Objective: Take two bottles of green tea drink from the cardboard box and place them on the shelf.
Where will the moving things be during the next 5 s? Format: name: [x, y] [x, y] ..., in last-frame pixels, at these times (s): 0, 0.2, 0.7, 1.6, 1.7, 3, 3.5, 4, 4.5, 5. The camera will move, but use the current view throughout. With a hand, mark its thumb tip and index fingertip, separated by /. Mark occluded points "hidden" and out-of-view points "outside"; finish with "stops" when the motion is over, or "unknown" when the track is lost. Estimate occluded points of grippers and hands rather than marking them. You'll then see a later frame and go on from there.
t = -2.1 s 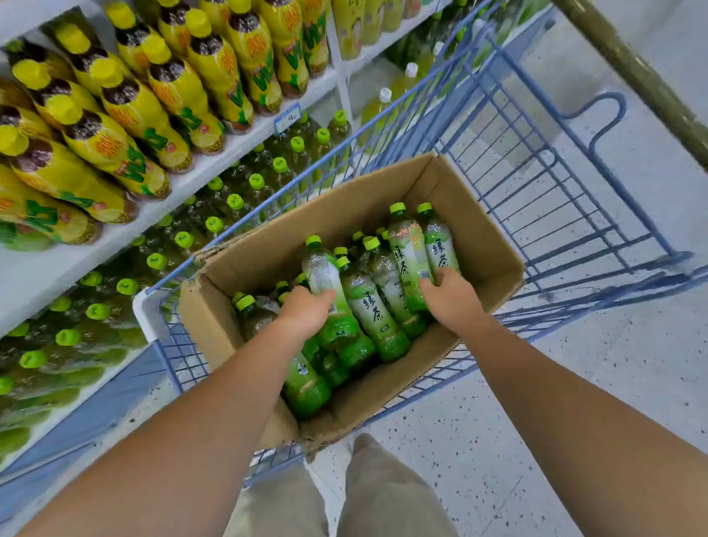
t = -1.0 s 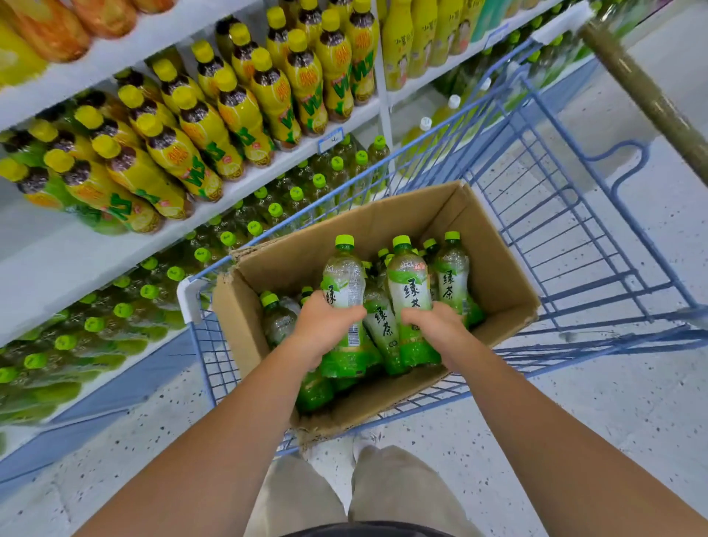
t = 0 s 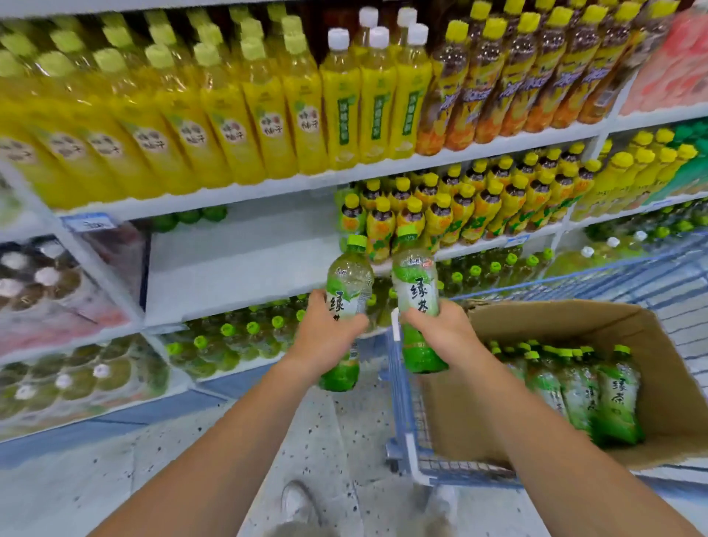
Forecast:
green tea bottle: [347, 310] [266, 289] [206, 261] [218, 264] [218, 265] [226, 195] [225, 193] [224, 190] [222, 208] [222, 208]
green tea bottle: [417, 299] [336, 277] [269, 250] [253, 265] [253, 266] [248, 196] [246, 194] [244, 195] [246, 204] [246, 204]
left hand: [357, 316]/[339, 297] [290, 297]/[272, 277] [235, 275]/[220, 259] [239, 257]/[222, 242] [240, 257]/[222, 242] [242, 205]/[223, 199] [239, 210]/[227, 207] [237, 207]/[227, 210] [231, 221]/[233, 219] [220, 267]/[223, 266]
right hand: [395, 310]/[403, 309] [333, 298]/[342, 289] [274, 270]/[284, 258] [259, 257]/[268, 243] [258, 258]/[267, 242] [255, 201]/[260, 191] [256, 200]/[263, 189] [255, 199]/[258, 190] [258, 206]/[263, 204] [261, 253]/[269, 249]

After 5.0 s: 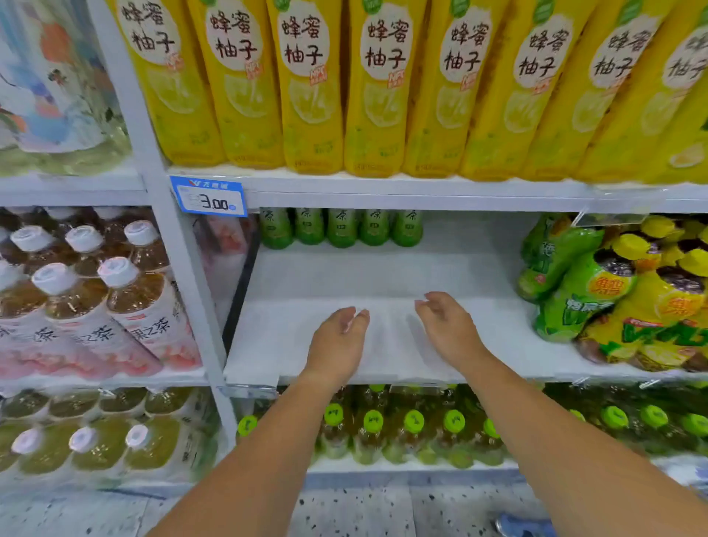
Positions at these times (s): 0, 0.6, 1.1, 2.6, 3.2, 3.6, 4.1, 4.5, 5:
green tea bottle: hidden hidden hidden outside outside outside hidden outside [410, 343]
green tea bottle: hidden outside outside outside outside outside outside outside [536, 353]
left hand: [362, 314]/[357, 313] outside unknown
right hand: [421, 305]/[425, 301] outside unknown

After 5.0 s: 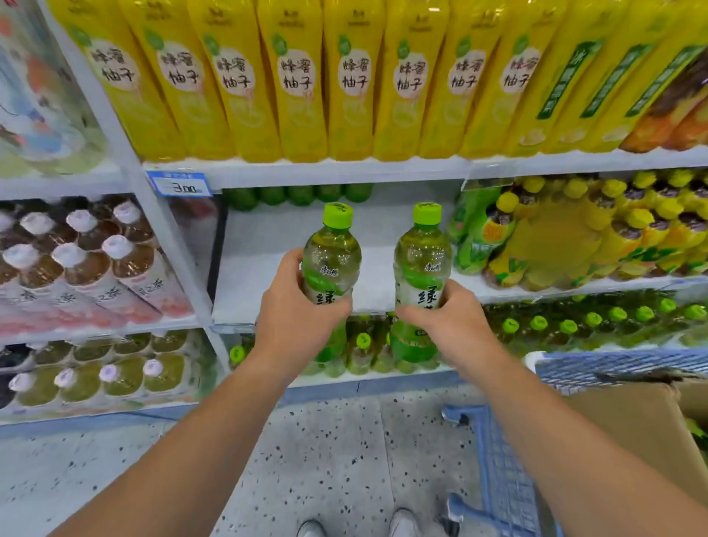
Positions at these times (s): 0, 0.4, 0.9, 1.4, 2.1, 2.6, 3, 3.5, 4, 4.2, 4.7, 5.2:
green tea bottle: [330, 283] [358, 240] [376, 231] [381, 202] [396, 165] [393, 156] [392, 155] [392, 155] [390, 185] stops
green tea bottle: [420, 283] [422, 237] [427, 238] [423, 207] [428, 165] [426, 155] [425, 154] [424, 153] [418, 184] stops
left hand: [352, 295]/[331, 262] [377, 253]/[361, 229] [392, 245]/[374, 215] [389, 240]/[371, 227] [399, 195]/[378, 190] [397, 188]/[378, 185] [396, 186]/[378, 184] [394, 189]/[379, 184] [381, 233]/[369, 229] [376, 258]/[364, 251] [400, 358]/[386, 340] [570, 482]/[542, 443]
right hand: [395, 305]/[409, 288] [400, 259]/[413, 244] [405, 263]/[414, 245] [403, 243]/[416, 229] [415, 199]/[427, 189] [410, 190]/[419, 181] [408, 186]/[416, 185] [411, 187]/[418, 187] [413, 231]/[411, 227] [408, 261]/[406, 255] [449, 372]/[446, 360] [673, 522]/[651, 495]

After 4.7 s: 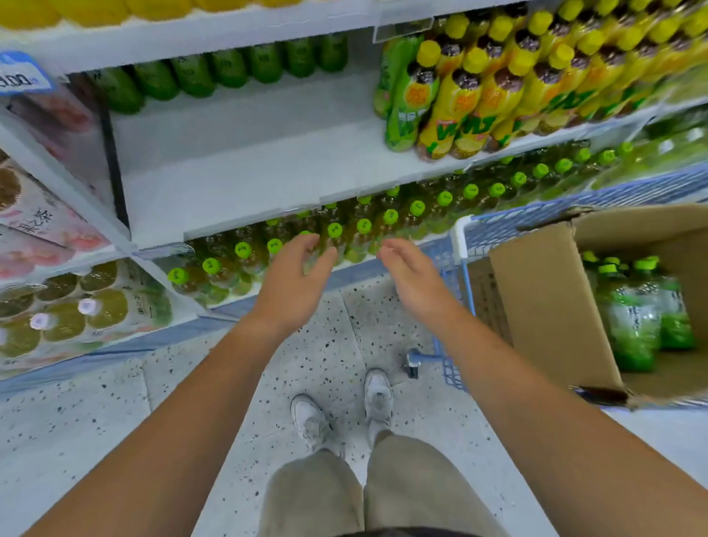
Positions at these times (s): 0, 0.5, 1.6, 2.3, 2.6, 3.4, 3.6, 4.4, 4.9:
green tea bottle: hidden hidden [656, 314] [653, 318] [706, 321] [621, 265] [445, 249] [127, 174] [154, 148]
green tea bottle: hidden hidden [674, 307] [664, 312] outside [658, 246] [509, 221] [228, 154] [233, 134]
left hand: [332, 245]/[318, 231] [480, 314]/[462, 290] [643, 335]/[611, 327] [657, 341]/[625, 326] [696, 343]/[667, 327] [612, 294]/[569, 254] [459, 286]/[421, 240] [170, 207]/[132, 184] [191, 178]/[158, 152]
right hand: [382, 249]/[381, 240] [558, 326]/[546, 311] [672, 319]/[668, 315] [645, 324]/[651, 320] [705, 320]/[685, 310] [624, 263]/[606, 235] [478, 246]/[482, 222] [222, 189]/[232, 169] [220, 167]/[227, 145]

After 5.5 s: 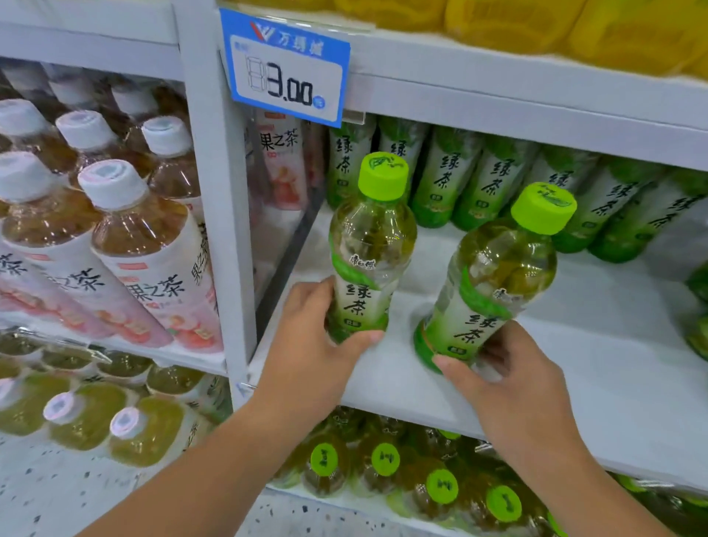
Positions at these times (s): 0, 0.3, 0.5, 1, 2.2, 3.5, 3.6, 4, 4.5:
green tea bottle: [368, 252] [350, 199] [341, 184] [339, 175] [350, 186] stops
green tea bottle: [492, 279] [438, 216] [421, 196] [401, 181] [406, 199] stops
left hand: [380, 328]/[359, 283] [364, 264]/[342, 234] [353, 240]/[332, 214] [359, 228]/[336, 216] [346, 229]/[339, 226] unknown
right hand: [432, 354]/[455, 317] [406, 287]/[421, 270] [398, 260]/[410, 240] [383, 235]/[400, 217] [389, 239]/[406, 221] unknown

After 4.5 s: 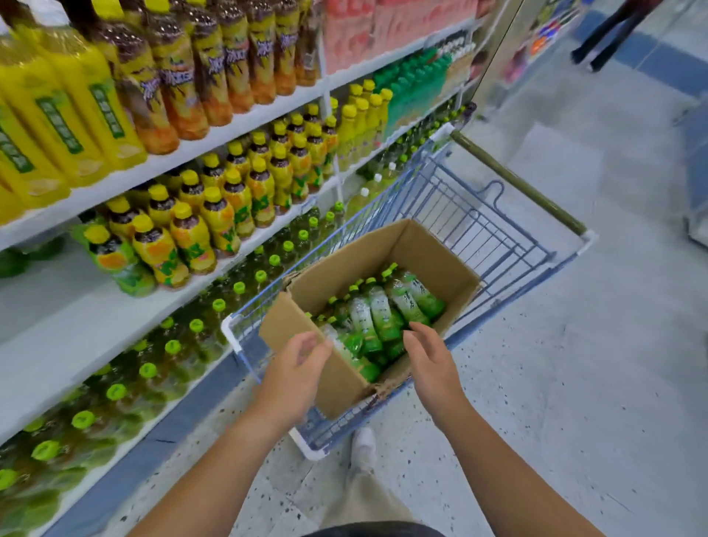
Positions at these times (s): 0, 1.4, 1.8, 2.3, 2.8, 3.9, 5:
green tea bottle: [405, 301] [404, 298] [401, 303] [393, 300] [370, 301] outside outside
green tea bottle: [420, 292] [416, 285] [411, 297] [417, 288] [414, 280] [28, 436] outside
left hand: [327, 334]/[323, 328] [415, 303]/[398, 300] [415, 304]/[398, 302] [406, 299]/[392, 294] [384, 298]/[374, 292] outside outside
right hand: [407, 331]/[408, 319] [415, 295]/[425, 291] [405, 307]/[411, 308] [412, 300]/[412, 299] [404, 289]/[408, 286] outside/[23, 441] outside

